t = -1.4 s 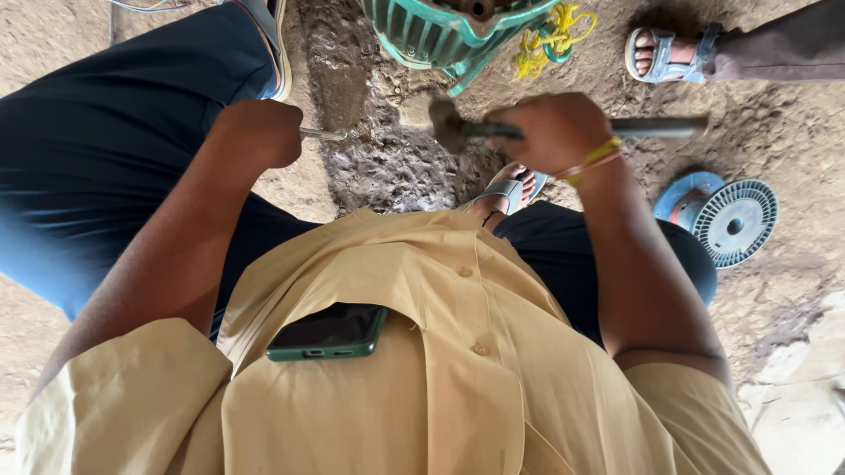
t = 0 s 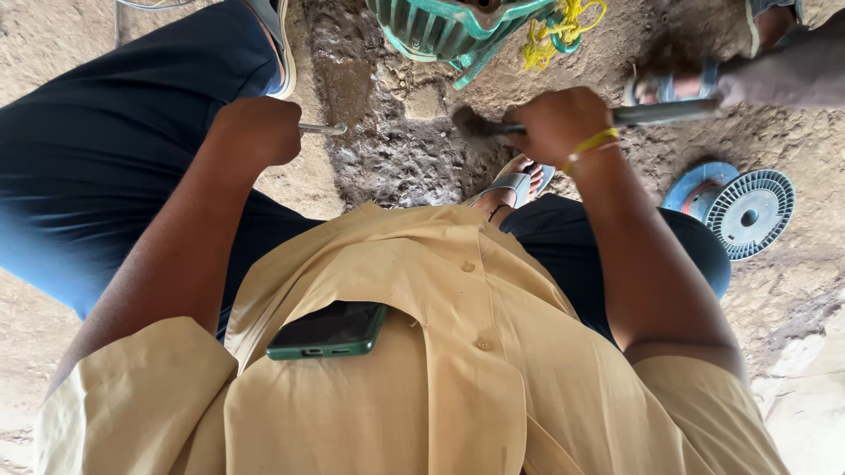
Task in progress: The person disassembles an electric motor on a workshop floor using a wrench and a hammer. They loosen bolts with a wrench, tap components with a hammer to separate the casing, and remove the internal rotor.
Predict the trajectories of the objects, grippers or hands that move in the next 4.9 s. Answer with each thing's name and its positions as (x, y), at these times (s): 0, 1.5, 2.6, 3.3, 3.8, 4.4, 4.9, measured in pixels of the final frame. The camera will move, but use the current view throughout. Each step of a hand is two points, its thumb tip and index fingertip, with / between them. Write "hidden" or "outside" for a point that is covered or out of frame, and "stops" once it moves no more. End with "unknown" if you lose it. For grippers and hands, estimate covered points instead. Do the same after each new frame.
hammer with metal pipe handle: (561, 121) (562, 108) (570, 109) (585, 112) (552, 118) (548, 118) (553, 113)
right hand: (515, 138)/(513, 128) (512, 118)/(517, 82) (517, 122)/(513, 92) (526, 125)/(522, 96) (503, 128)/(497, 103) (497, 130)/(499, 109) (504, 123)/(504, 101)

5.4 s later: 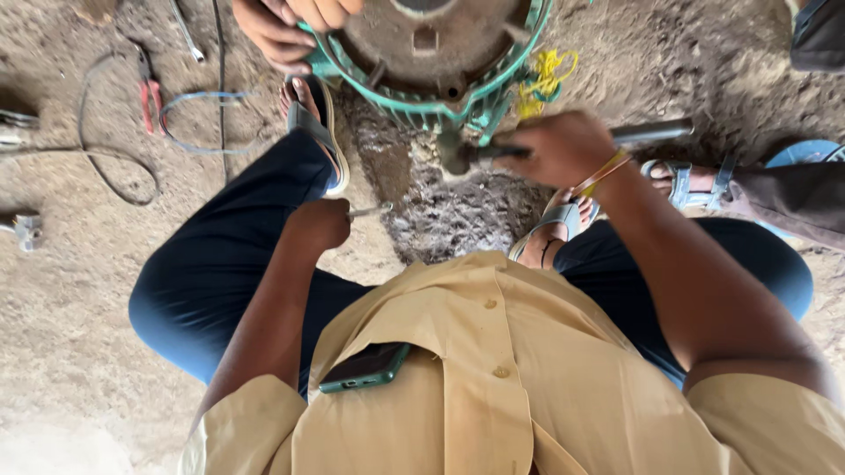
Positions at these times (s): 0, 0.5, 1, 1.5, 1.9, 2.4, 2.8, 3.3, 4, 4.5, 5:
hammer with metal pipe handle: (552, 144) (542, 144) (554, 135) (555, 137) (565, 146) (563, 146) (556, 149) (553, 149) (570, 158) (573, 179) (581, 148)
silver wrench: (360, 212) (360, 209) (361, 212) (360, 212) (361, 214) (362, 214) (360, 212) (361, 211) (361, 209) (364, 197) (363, 170)
left hand: (345, 218)/(342, 216) (348, 217)/(342, 217) (348, 218)/(343, 216) (347, 220)/(344, 216) (346, 220)/(342, 217) (345, 219)/(343, 217) (346, 218)/(343, 216) (347, 219)/(344, 216) (348, 216)/(344, 214) (354, 204)/(351, 199) (353, 146)/(348, 147)
right hand: (504, 167)/(502, 146) (499, 170)/(496, 147) (510, 159)/(507, 135) (507, 164)/(504, 147) (516, 173)/(514, 160) (513, 175)/(518, 163) (504, 177)/(508, 165) (504, 174)/(503, 157) (535, 177)/(539, 169) (529, 192)/(542, 180) (576, 119)/(572, 127)

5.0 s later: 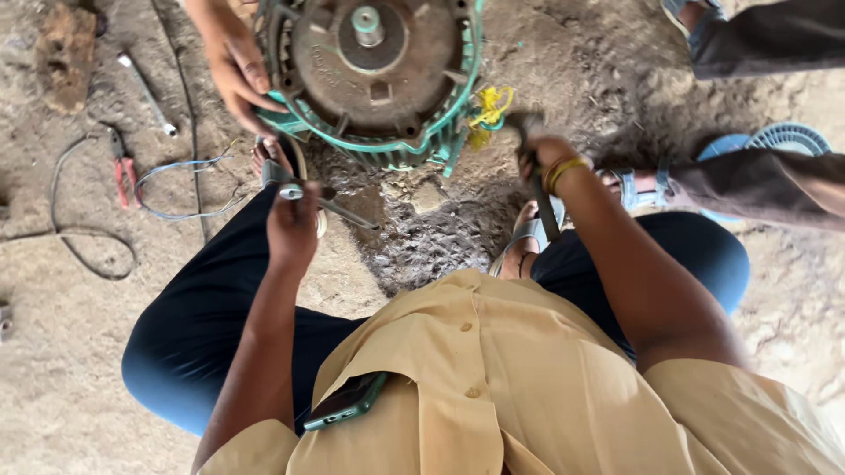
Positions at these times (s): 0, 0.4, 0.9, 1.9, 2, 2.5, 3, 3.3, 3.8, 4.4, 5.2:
hammer with metal pipe handle: (532, 165) (551, 82) (540, 115) (511, 227) (518, 229) (526, 217) (532, 203) (524, 212) (522, 232) (527, 225) (512, 200)
silver wrench: (327, 206) (298, 220) (294, 213) (331, 191) stops
round green-rimmed motor end cover: (372, 55) (372, 55) (372, 55) (360, 84) (364, 83) (371, 80) (368, 81) (373, 88) (372, 87) (375, 83) (375, 80)
left hand: (314, 184)/(311, 186) (273, 169)/(284, 161) (264, 160)/(285, 175) (342, 138)/(350, 173) (344, 137)/(351, 173) (344, 132)/(352, 167) (331, 134)/(344, 164) (338, 133)/(344, 166) (334, 136)/(347, 165) (336, 133)/(346, 158) (335, 135)/(341, 160)
right hand: (523, 139)/(520, 147) (567, 67)/(542, 94) (549, 79)/(541, 100) (507, 210)/(507, 220) (505, 208)/(514, 218) (521, 201)/(523, 218) (538, 191)/(535, 210) (524, 193)/(512, 210) (515, 203)/(512, 218) (517, 198)/(526, 218) (525, 187)/(514, 210)

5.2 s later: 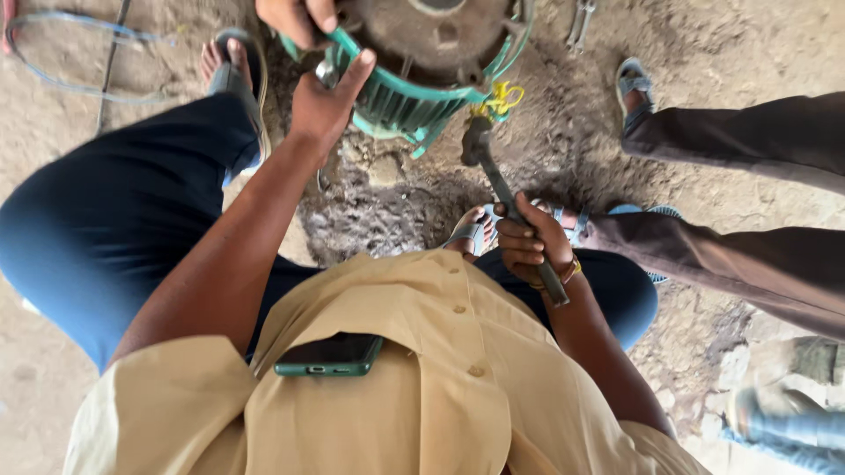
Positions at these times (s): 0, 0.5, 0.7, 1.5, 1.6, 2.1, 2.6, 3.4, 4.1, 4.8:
hammer with metal pipe handle: (507, 202) (511, 198) (494, 227) (511, 190) (505, 204) (505, 190) (509, 196) (503, 227) (499, 227) (497, 198)
round green-rimmed motor end cover: (433, 24) (428, 25) (428, 23) (425, 30) (424, 23) (420, 26) (421, 22) (423, 9) (418, 13) (422, 2)
left hand: (370, 56)/(349, 86) (366, 55)/(351, 84) (367, 56)/(354, 89) (365, 64)/(349, 97) (364, 62)/(350, 96) (357, 59)/(341, 87) stops
right hand: (522, 195)/(505, 212) (531, 191)/(509, 208) (496, 202)/(485, 219) (527, 194)/(510, 208) (520, 196)/(508, 210) (523, 209)/(511, 207) (524, 219)/(510, 217) (502, 219)/(500, 221) (504, 216)/(500, 216) (519, 220)/(500, 216)

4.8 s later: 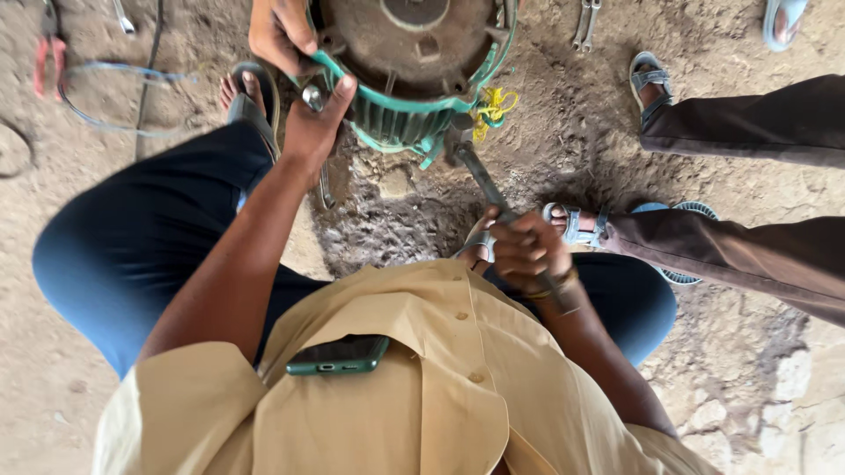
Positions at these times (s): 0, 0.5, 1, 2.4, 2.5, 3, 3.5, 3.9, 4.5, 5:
hammer with metal pipe handle: (499, 206) (519, 206) (502, 238) (521, 198) (522, 205) (523, 195) (520, 226) (514, 220) (508, 222) (507, 221)
silver wrench: (317, 135) (320, 138) (317, 139) (317, 141) (317, 140) (316, 139) (282, 120) (288, 102) (333, 123) (324, 101)
round green-rimmed motor end cover: (415, 26) (416, 33) (408, 33) (413, 39) (412, 35) (416, 27) (410, 18) (416, 21) (420, 25) (408, 44)
left hand: (351, 87)/(341, 108) (354, 91)/(332, 108) (349, 85)/(335, 112) (347, 88)/(336, 124) (348, 88)/(333, 122) (340, 85)/(336, 120) (301, 60)/(312, 74) (325, 67)/(314, 64) (364, 102)/(363, 100) (359, 72)/(334, 76)
right hand: (523, 226)/(503, 223) (527, 229)/(514, 222) (502, 223)/(503, 227) (536, 213)/(517, 208) (531, 215)/(515, 209) (536, 210)/(516, 205) (519, 214)/(525, 223) (516, 213)/(514, 216) (507, 214)/(507, 219) (508, 210)/(501, 219)

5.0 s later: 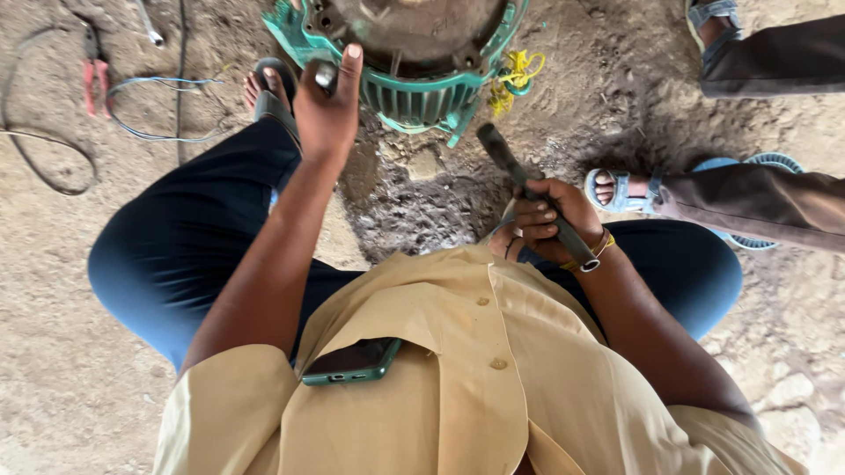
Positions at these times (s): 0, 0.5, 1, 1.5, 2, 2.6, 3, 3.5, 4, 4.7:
hammer with metal pipe handle: (532, 195) (530, 204) (535, 208) (518, 185) (533, 212) (532, 206) (527, 201) (527, 205) (514, 211) (533, 184)
silver wrench: (326, 95) (327, 113) (319, 114) (314, 115) (317, 124) (311, 104) (315, 106) (326, 113) (324, 125) (323, 104)
round green-rimmed motor end cover: (409, 16) (414, 26) (418, 18) (418, 13) hidden hidden hidden outside stops
left hand: (355, 59)/(335, 66) (343, 58)/(330, 58) (327, 55)/(339, 77) (309, 47)/(328, 82) (312, 57)/(326, 97) (321, 64)/(337, 88) (332, 73)/(337, 96) (344, 89)/(332, 98) (346, 104)/(336, 104) (337, 93)/(314, 106)
right hand: (533, 184)/(526, 193) (528, 191)/(523, 196) (533, 202)/(530, 203) (536, 192)/(516, 191) (528, 198)/(541, 205) (520, 186)/(527, 195) (517, 188)/(523, 196) (515, 193)/(520, 201) (511, 197)/(509, 206) (526, 178)/(528, 190)

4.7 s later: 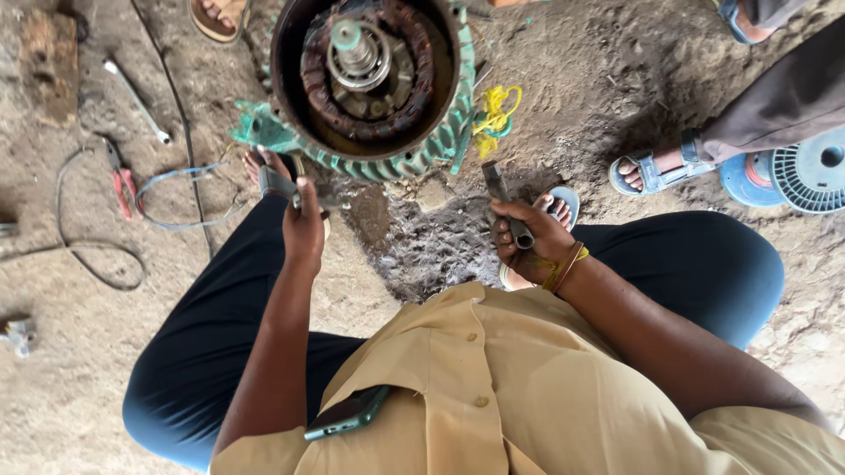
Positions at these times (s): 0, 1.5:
silver wrench: (301, 191) (3, 205)
left hand: (304, 183)/(299, 191) (17, 316)/(6, 274)

